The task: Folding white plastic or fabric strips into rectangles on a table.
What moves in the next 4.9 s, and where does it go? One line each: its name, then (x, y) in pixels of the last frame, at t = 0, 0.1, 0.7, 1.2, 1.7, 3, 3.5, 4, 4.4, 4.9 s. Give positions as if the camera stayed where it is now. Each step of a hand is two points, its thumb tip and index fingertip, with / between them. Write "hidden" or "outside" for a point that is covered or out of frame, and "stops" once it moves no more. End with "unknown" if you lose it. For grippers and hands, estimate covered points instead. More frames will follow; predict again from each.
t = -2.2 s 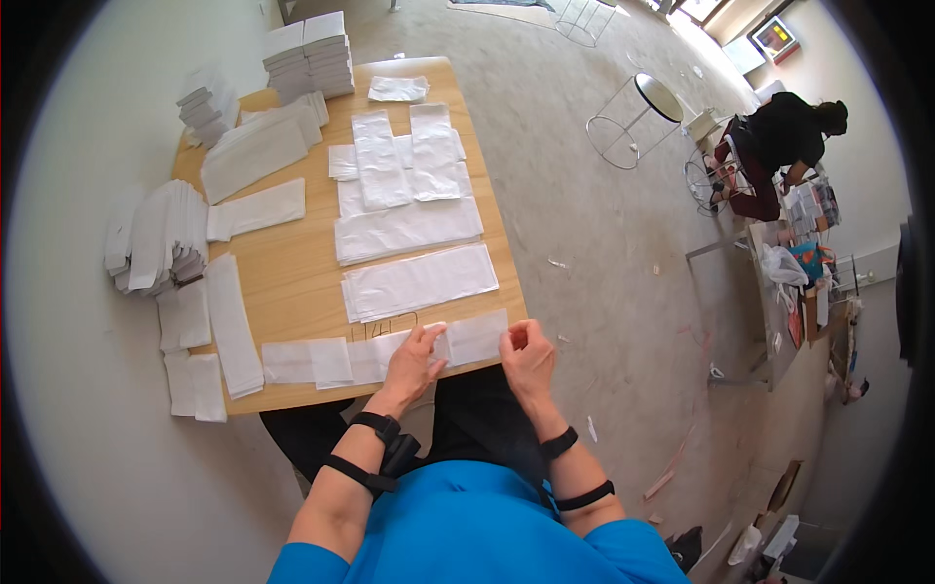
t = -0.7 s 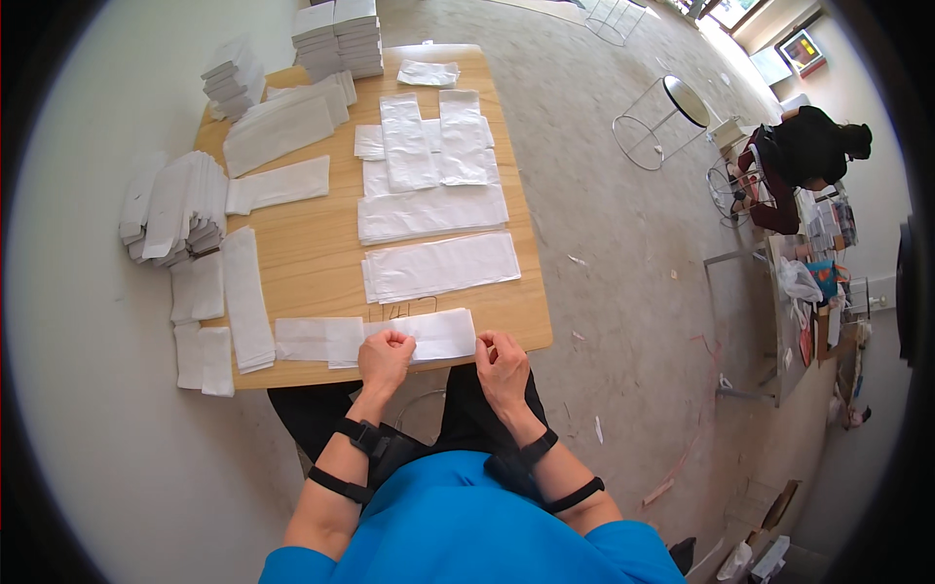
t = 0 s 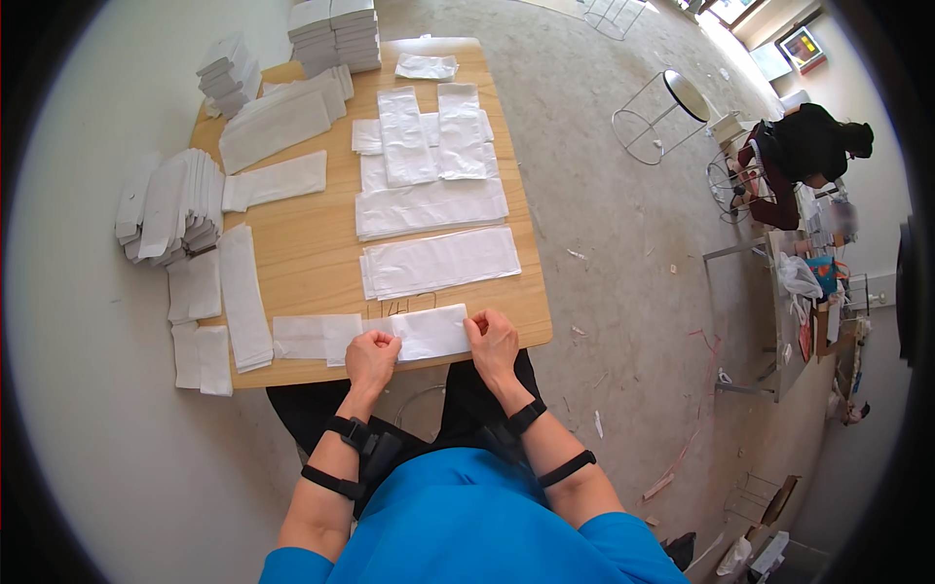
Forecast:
white plastic strip: (339, 339) (339, 339) (339, 339) (348, 337) (390, 334) (443, 328) (449, 326) (457, 322) stops
left hand: (397, 339)/(392, 345) (397, 340)/(392, 345) (407, 327)/(412, 323) (289, 335)/(285, 339) (415, 372)/(409, 349) (401, 353)/(382, 306) (396, 378)/(392, 341) (395, 373)/(390, 346) (388, 359)/(381, 355) (392, 355)/(387, 352)
right hand: (469, 320)/(476, 325) (469, 319)/(477, 324) (464, 310)/(465, 310) (462, 348)/(461, 343) (429, 333)/(429, 332) (483, 320)/(504, 302) (491, 327)/(505, 303) (420, 339)/(418, 331) (422, 339)/(418, 334) (413, 336)/(420, 341)

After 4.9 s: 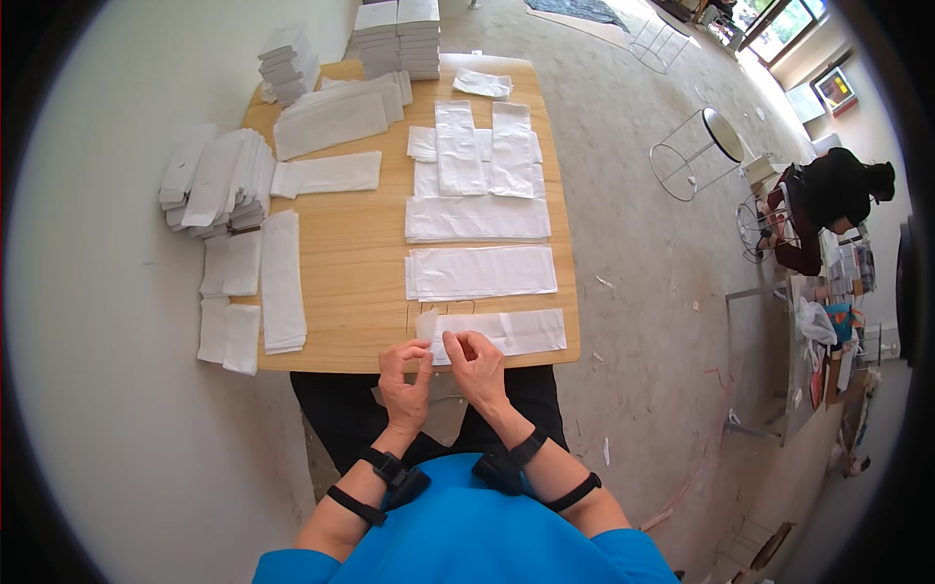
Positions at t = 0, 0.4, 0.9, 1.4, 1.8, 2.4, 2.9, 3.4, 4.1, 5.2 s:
white plastic strip: (497, 331) (494, 329) (493, 327) (497, 334) (491, 333) (491, 331) (498, 335) (492, 333) (497, 336) (548, 324)
left hand: (426, 355)/(421, 352) (439, 352)/(440, 344) (436, 347)/(441, 338) (446, 365)/(440, 309) (429, 344)/(414, 322) (434, 341)/(422, 342) (429, 339)/(420, 340) (434, 343)/(425, 344) (435, 343)/(427, 348) (412, 283)/(409, 289)
right hand: (449, 340)/(453, 346) (483, 335)/(490, 341) (491, 335)/(495, 341) (494, 355)/(501, 309) (485, 345)/(496, 316) (492, 339)/(496, 330) (496, 339)/(508, 340) (497, 340)/(503, 341) (508, 329)/(513, 335) (457, 278)/(463, 281)

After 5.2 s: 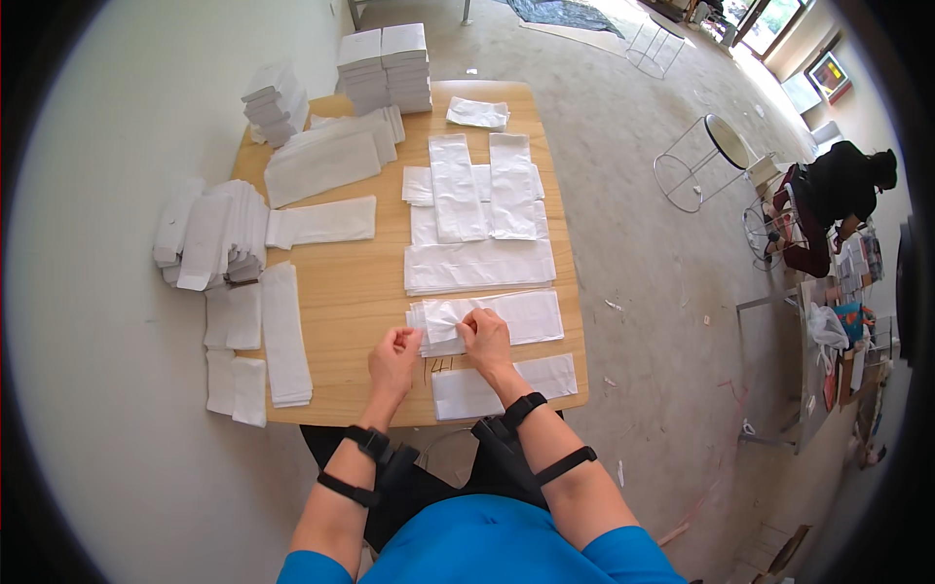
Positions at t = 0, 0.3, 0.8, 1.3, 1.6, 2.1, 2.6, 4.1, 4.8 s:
white plastic strip: (504, 385) (504, 385) (504, 385) (504, 385) (504, 385) (504, 385) (504, 385) (538, 372) (526, 375)
white plastic strip: (491, 318) (496, 318) (450, 377) (440, 394) (438, 391) (433, 391) (437, 391) (430, 390) (389, 399)
left hand: (414, 335)/(412, 340) (439, 310)/(434, 312) (368, 368)/(376, 367) (373, 386)/(374, 391) (369, 384)/(370, 390) (368, 382)/(368, 389) (482, 411)/(481, 404) (480, 390)/(476, 393) (477, 404)/(478, 400)
right hand: (460, 325)/(467, 328) (474, 323)/(459, 340) (526, 366)/(515, 367) (505, 387)/(511, 387) (502, 384)/(509, 380) (494, 383)/(506, 381) (512, 401)/(521, 399) (504, 387)/(504, 381) (560, 371)/(567, 370)

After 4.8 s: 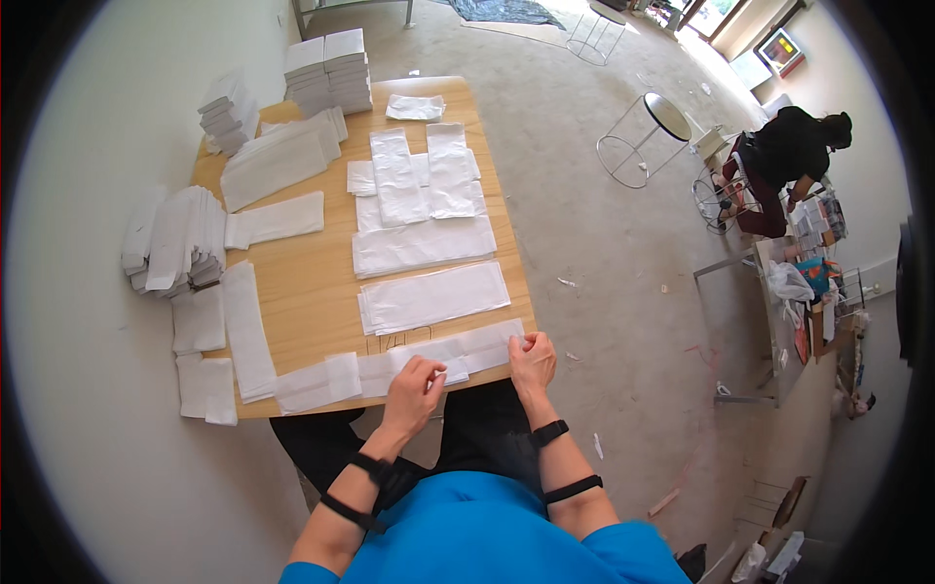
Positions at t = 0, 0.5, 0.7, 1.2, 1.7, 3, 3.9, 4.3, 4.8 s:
white plastic strip: (482, 346) (490, 346) (479, 348) (429, 363) (431, 362) hidden hidden hidden hidden
white plastic strip: (351, 377) (356, 374) (354, 375) (342, 377) (342, 377) (418, 365) (455, 359) stops
left hand: (436, 376)/(437, 372) (457, 373)/(457, 346) (455, 374)/(451, 344) (406, 360)/(388, 345) (404, 360)/(386, 343) (360, 385)/(355, 356) (378, 398)/(392, 365) (380, 402)/(382, 369) (390, 398)/(383, 386)
right hand: (516, 340)/(523, 338) (517, 342)/(525, 343) (501, 346)/(514, 337) (455, 366)/(460, 360) (468, 352)/(474, 355) (463, 357)/(472, 337) (516, 340)/(526, 328) (482, 351)/(488, 336) (415, 360)/(411, 352)

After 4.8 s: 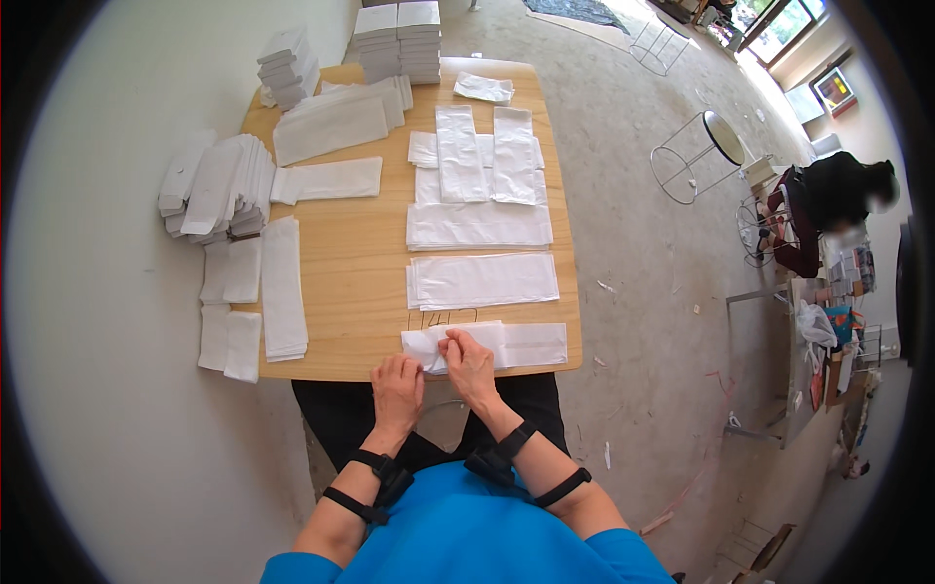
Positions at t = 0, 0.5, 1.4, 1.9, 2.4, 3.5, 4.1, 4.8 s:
white plastic strip: (494, 345) (497, 344) (496, 345) (497, 346) (496, 345) (543, 336) stops
white plastic strip: (484, 279) (484, 279) (484, 279) (484, 279) (484, 279) (484, 279) (489, 275) (432, 342)
left hand: (420, 376)/(415, 363) (424, 362)/(419, 360) (438, 356)/(443, 346) (443, 368)/(440, 340) (443, 377)/(446, 316) (422, 347)/(410, 312) (434, 276)/(422, 274) (362, 336)/(369, 327)
right hand: (452, 341)/(448, 333) (454, 335)/(451, 340) (494, 336)/(497, 349) (508, 351)/(523, 323) (489, 371)/(482, 320) (479, 304)/(492, 284) (462, 284)/(471, 287) (509, 343)/(505, 343)

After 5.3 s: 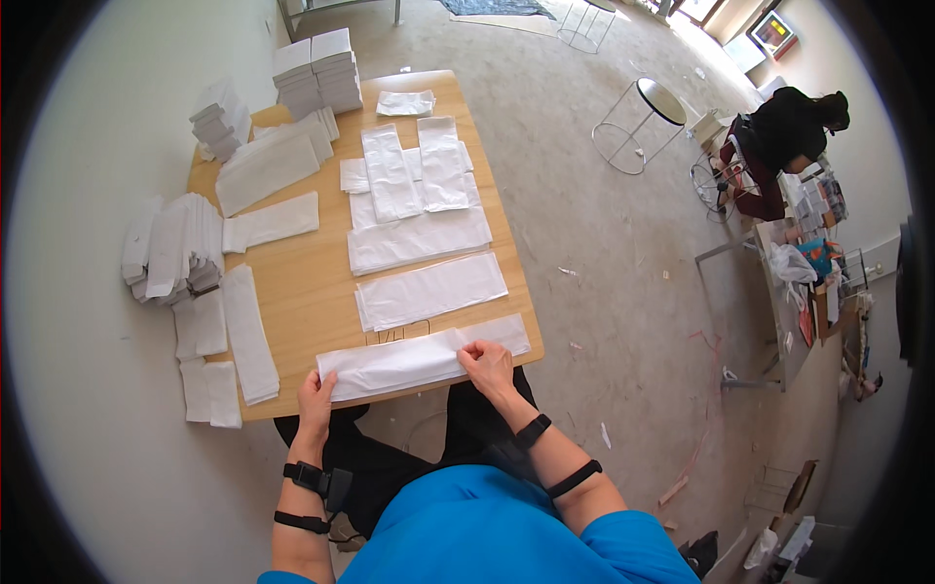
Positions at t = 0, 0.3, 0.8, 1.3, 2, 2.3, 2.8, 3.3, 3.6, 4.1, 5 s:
white plastic strip: (500, 333) (500, 333) (500, 333) (500, 333) (490, 336) (489, 336) (487, 337) (496, 334) (495, 335) (487, 339) (471, 345)
white plastic strip: (394, 364) (396, 363) (392, 365) (389, 365) (387, 366) (387, 365) (385, 365) (387, 365) (386, 364) (373, 368) (362, 367)
left hand: (333, 372)/(336, 368) (335, 375)/(327, 368) (449, 374)/(445, 359) (449, 371)/(446, 363) (441, 360)/(435, 359) (444, 360)/(436, 359) (440, 357)/(434, 360) (438, 357)/(431, 362) (436, 357)/(429, 363) (293, 387)/(295, 388) (431, 383)/(415, 342)
right hand: (460, 352)/(465, 353) (462, 351)/(466, 354) (459, 349)/(465, 352) (457, 369)/(463, 367) (457, 362)/(461, 359) (448, 362)/(451, 362) (447, 363)/(450, 363) (461, 340)/(483, 316) (465, 345)/(469, 326) (459, 350)/(461, 334) (515, 330)/(524, 336)

